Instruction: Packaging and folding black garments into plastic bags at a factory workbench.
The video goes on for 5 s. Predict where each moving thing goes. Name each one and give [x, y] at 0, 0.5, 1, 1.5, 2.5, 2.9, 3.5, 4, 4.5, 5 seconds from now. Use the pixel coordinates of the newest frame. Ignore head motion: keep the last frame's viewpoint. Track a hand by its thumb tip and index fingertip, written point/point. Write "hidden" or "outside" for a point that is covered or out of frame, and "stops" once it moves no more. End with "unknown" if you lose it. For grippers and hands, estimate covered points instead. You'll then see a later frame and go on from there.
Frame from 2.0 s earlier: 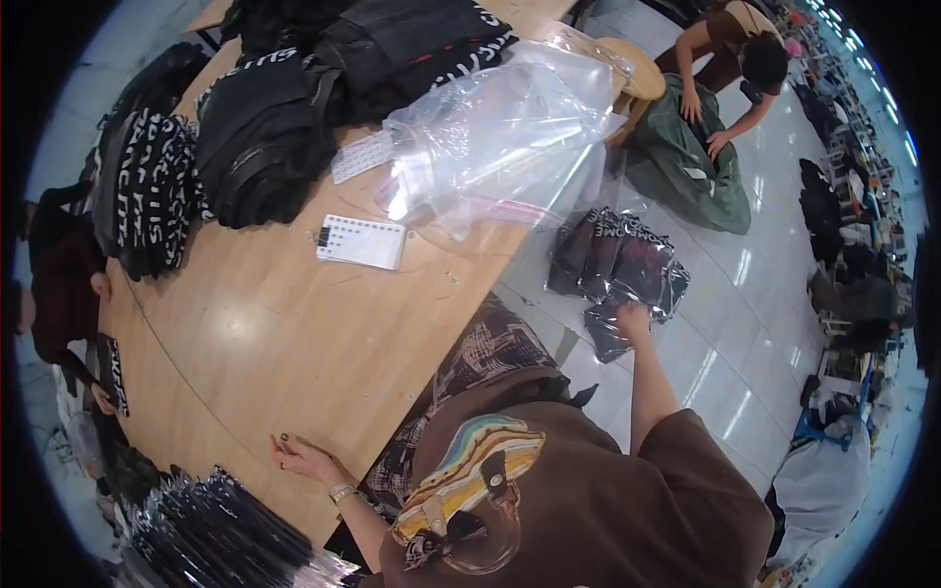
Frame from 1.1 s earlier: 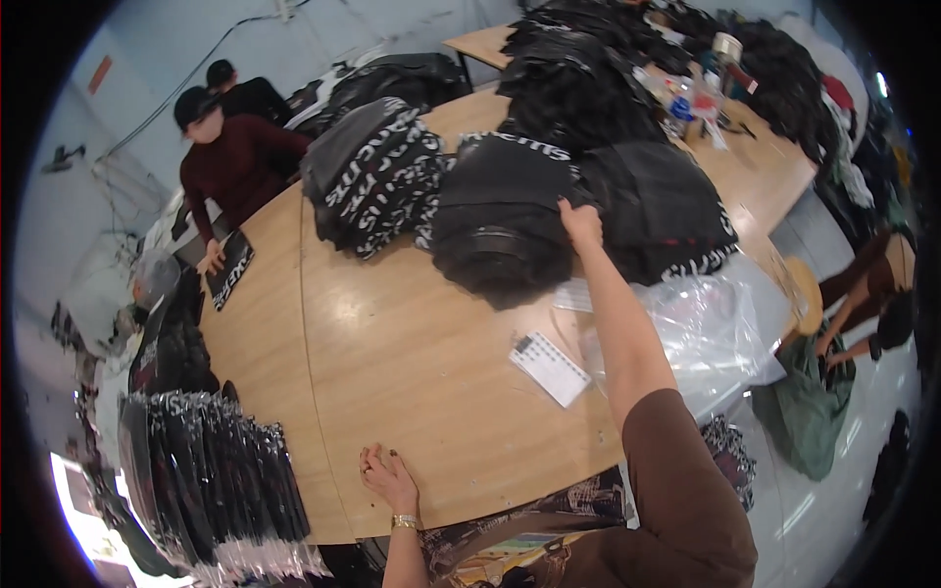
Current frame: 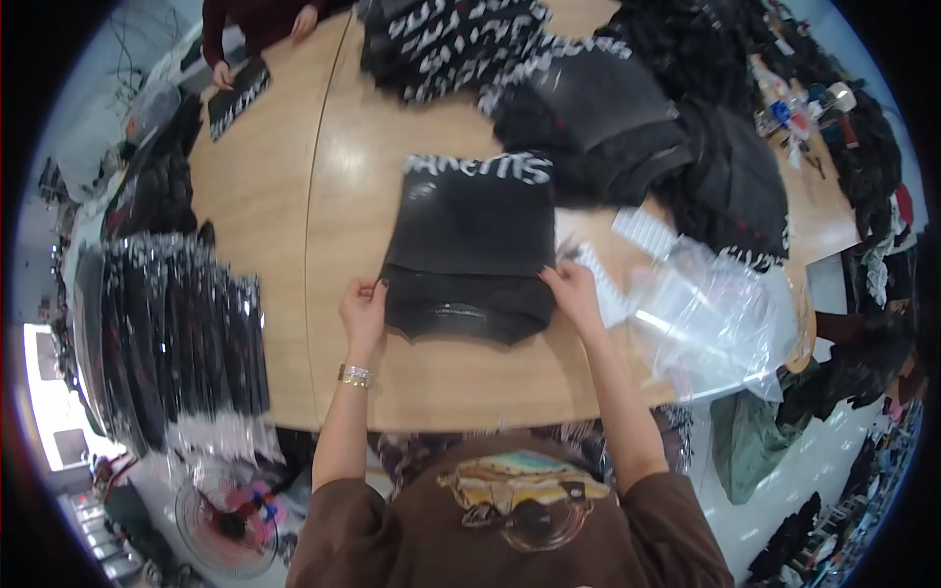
folded black T-shirt with white lettering: [470, 247] [425, 292] [419, 259] [416, 254] [423, 338] stops
clear plastic bag: hidden hidden hidden hidden hidden [686, 324] [711, 325] [790, 319] [353, 221] [424, 179]
left hand: [384, 281]/[377, 285] [422, 369]/[417, 360] [407, 293]/[396, 280] [407, 290]/[401, 285] [450, 333]/[441, 291] [445, 333]/[431, 290] [450, 334]/[439, 291] [464, 346]/[450, 303] [366, 329]/[371, 294] [487, 233]/[503, 216]
right hand: [545, 270]/[554, 283] [475, 372]/[458, 343] [456, 266]/[452, 252] [432, 285]/[445, 249] [765, 392]/[764, 394] [759, 358]/[760, 364] [788, 327]/[786, 330] [830, 181]/[816, 177] [343, 115]/[308, 131] [388, 106]/[344, 102]

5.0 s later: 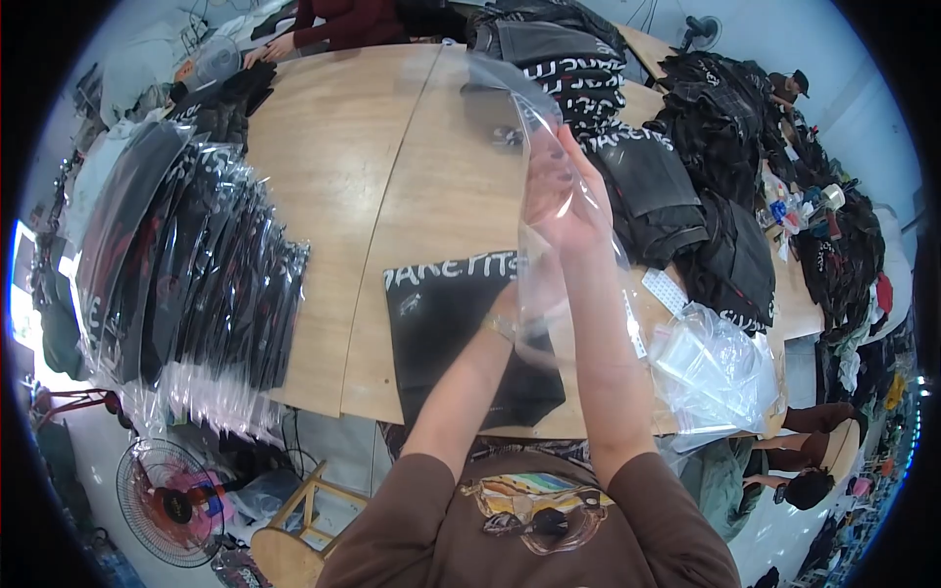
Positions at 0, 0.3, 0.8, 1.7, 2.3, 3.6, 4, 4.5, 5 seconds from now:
clear plastic bag: [544, 198] [490, 239] [438, 261] [451, 300] [464, 300] [469, 226] [456, 143] [474, 209] [484, 191]
left hand: [560, 261]/[573, 251] [428, 279]/[426, 268] [404, 323]/[400, 323] [396, 316]/[368, 294] [488, 330]/[486, 323] [391, 210]/[387, 223] [383, 215]/[394, 189] [431, 237]/[421, 210] [438, 249]/[424, 205]
right hand: [568, 132]/[549, 115] [604, 160]/[590, 155] [559, 280]/[521, 305] [525, 328]/[525, 331] [523, 320]/[523, 332] [547, 201]/[563, 184] [552, 183]/[575, 169] [540, 243]/[539, 243] [540, 269]/[551, 273]

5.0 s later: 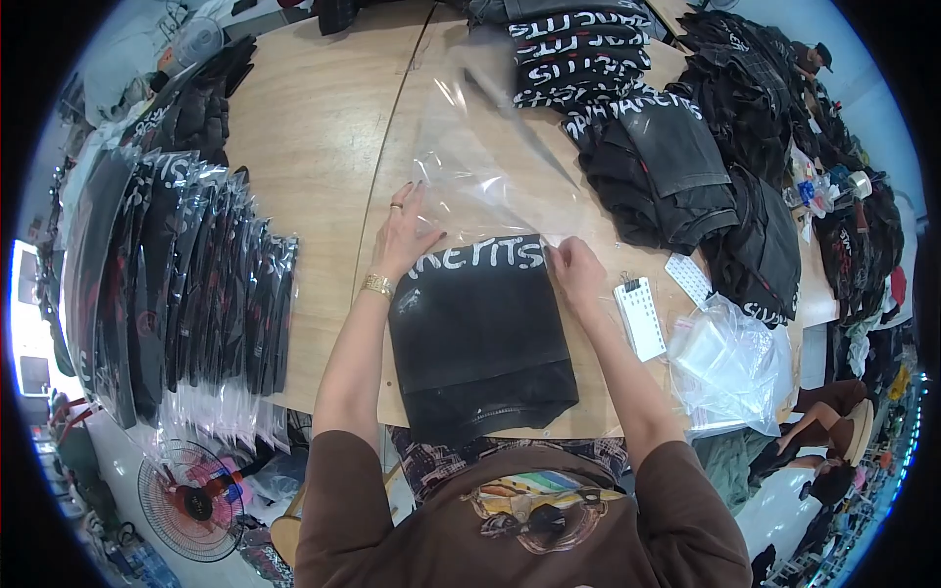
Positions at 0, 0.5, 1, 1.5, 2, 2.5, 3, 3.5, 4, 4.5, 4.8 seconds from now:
clear plastic bag: [485, 162] [503, 196] [486, 205] [473, 238] [454, 222] [458, 218] [458, 216] [438, 207] [435, 203] [450, 204] [448, 200]
left hand: [437, 230]/[417, 182] [433, 207]/[422, 167] [415, 232]/[408, 214] [391, 247]/[388, 215] [397, 249]/[397, 210] [401, 244]/[396, 203] [403, 247]/[399, 208] [400, 245]/[389, 201] [387, 259]/[392, 217] [398, 255]/[382, 225] [398, 255]/[372, 236]
right hand: [551, 247]/[564, 252] [565, 219]/[571, 217] [556, 249]/[555, 256] [540, 271]/[549, 271] [426, 260]/[425, 252] [427, 259]/[427, 252] [428, 266]/[424, 257] [422, 264]/[419, 253] [430, 249]/[428, 235] [528, 203]/[544, 191] [537, 211]/[539, 214]

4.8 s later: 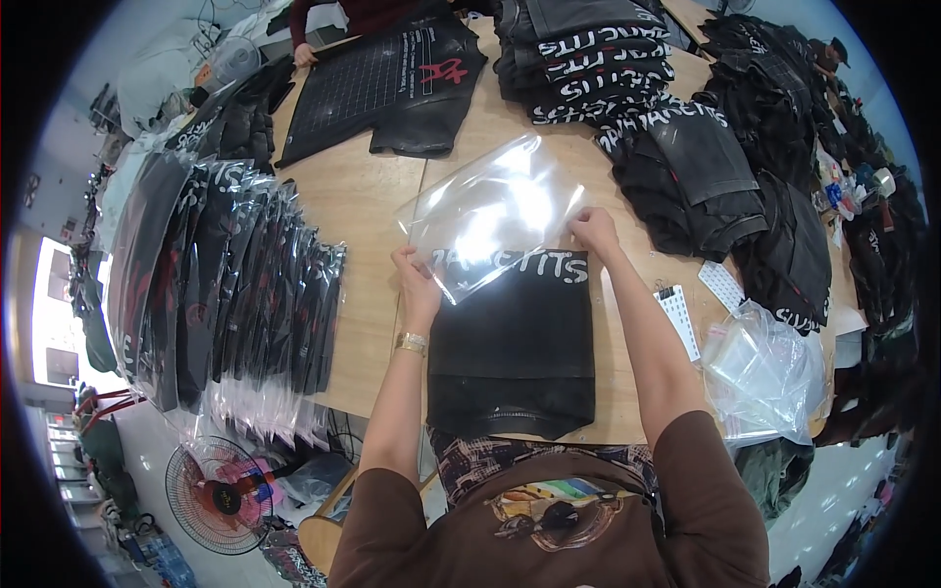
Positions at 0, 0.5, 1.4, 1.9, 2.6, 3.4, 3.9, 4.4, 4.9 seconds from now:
folded black T-shirt with white lettering: [510, 343] [510, 343] [510, 343] [508, 395] [512, 273] [515, 222] [528, 259] stops
clear plastic bag: [490, 213] [524, 223] [537, 230] [507, 290] [507, 235] [520, 236] [529, 271] stops
left hand: [441, 265]/[417, 246] [451, 261]/[439, 259] [443, 279]/[445, 289] [422, 387]/[427, 384] [428, 320]/[428, 320] [448, 326]/[455, 326] [455, 363]/[458, 372] stops
right hand: [574, 223]/[576, 226] [607, 272]/[604, 275] [609, 305]/[606, 327] [597, 383]/[595, 398] [610, 289]/[606, 303] [619, 295]/[614, 308] [506, 372]/[507, 367] [470, 374]/[472, 369] [578, 352]/[576, 342]

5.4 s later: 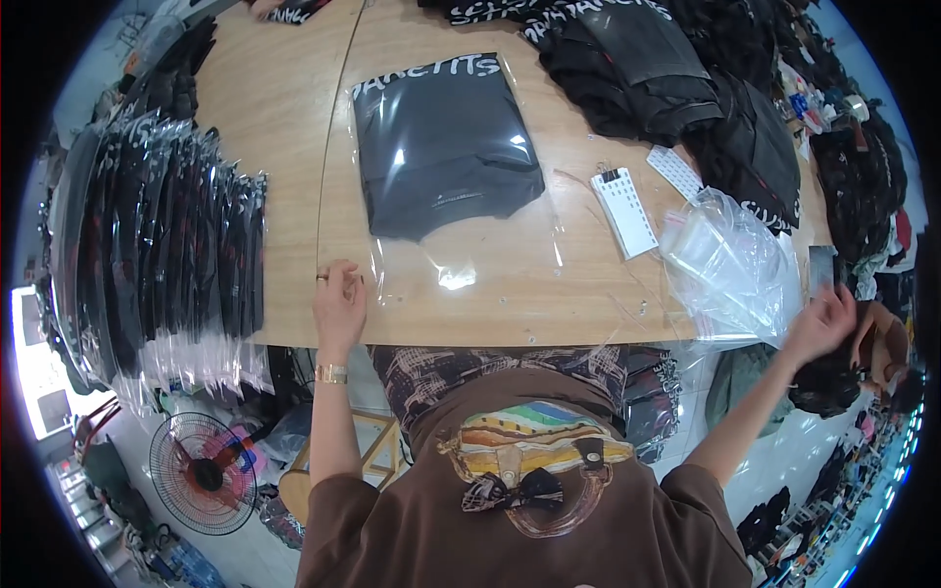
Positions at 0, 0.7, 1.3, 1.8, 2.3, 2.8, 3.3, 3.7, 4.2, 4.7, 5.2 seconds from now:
folded black T-shirt with white lettering: [444, 147] [444, 147] [444, 160] [443, 157] [441, 160] [441, 160] [441, 161] stops
left hand: [357, 283]/[354, 272] [372, 280]/[373, 276] [370, 257]/[371, 265] [369, 248]/[362, 253] [370, 250]/[362, 251] [358, 255]/[354, 258] [355, 251]/[352, 254] [355, 242]/[354, 250] [352, 251]/[351, 256] [353, 252]/[352, 257] [356, 257]/[355, 263]
right hand: [817, 290]/[832, 286] [576, 235]/[566, 226] [560, 200]/[559, 208] [567, 194]/[567, 188] [552, 206]/[541, 186] [564, 255]/[552, 244] [563, 242]/[559, 237] [554, 209]/[558, 220] [557, 196]/[552, 193] [539, 201]/[538, 202] [543, 201]/[538, 201]

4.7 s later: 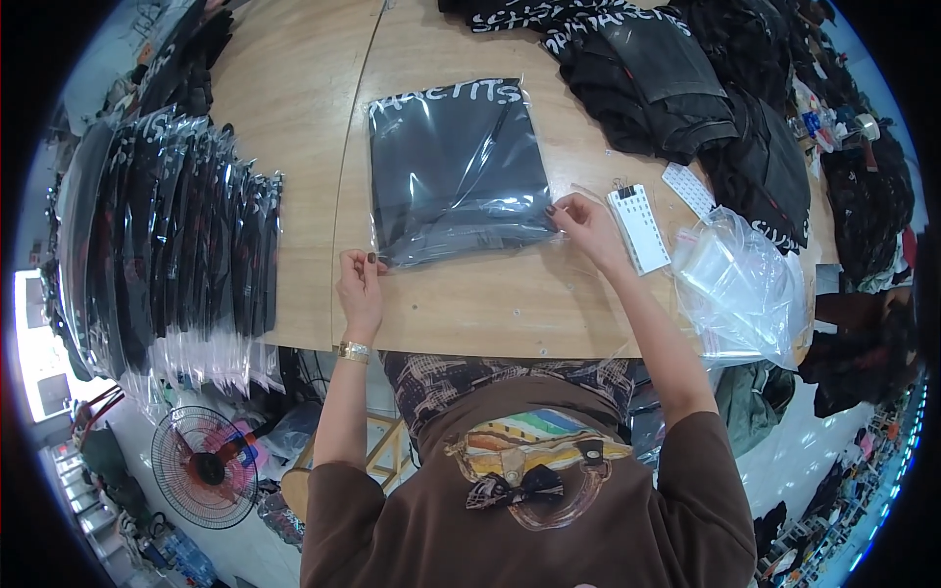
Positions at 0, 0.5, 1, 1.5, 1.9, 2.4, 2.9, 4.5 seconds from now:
clear plastic bag: [459, 175] [461, 178] [467, 186] [462, 187] [459, 181] [460, 180] [463, 184] [477, 207]
left hand: [370, 255]/[369, 260] [372, 261]/[372, 267] [378, 264]/[376, 270] [380, 269]/[371, 271] [473, 188]/[472, 173] [544, 188]/[544, 146] [516, 144]/[510, 113] [403, 325]/[411, 315]
right hand: [557, 214]/[555, 215] [561, 214]/[556, 214] [563, 223]/[563, 220] [565, 222]/[576, 221] [569, 213]/[571, 220] [563, 242]/[567, 237] [568, 260]/[586, 223] [566, 322]/[551, 316]

